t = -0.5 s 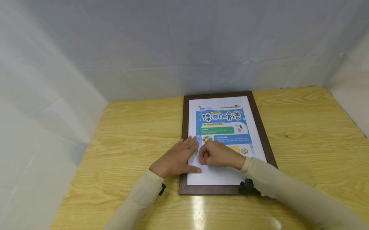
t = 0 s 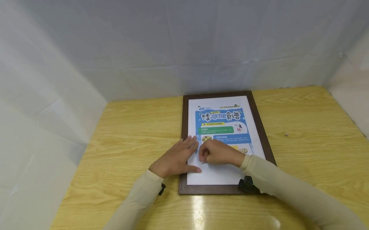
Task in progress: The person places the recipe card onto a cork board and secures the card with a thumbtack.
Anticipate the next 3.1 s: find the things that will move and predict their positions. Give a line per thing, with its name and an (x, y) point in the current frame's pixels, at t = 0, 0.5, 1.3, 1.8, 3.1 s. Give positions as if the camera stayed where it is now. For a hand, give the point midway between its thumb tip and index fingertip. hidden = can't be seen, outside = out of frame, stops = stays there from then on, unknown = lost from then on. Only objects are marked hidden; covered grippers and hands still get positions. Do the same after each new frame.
right hand: (198, 160) (198, 160) (197, 160) (197, 160) (213, 145)

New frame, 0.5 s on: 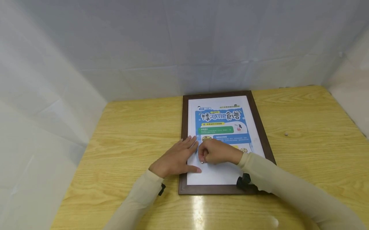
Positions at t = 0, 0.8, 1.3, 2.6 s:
right hand: (198, 160) (197, 160) (197, 160) (213, 144)

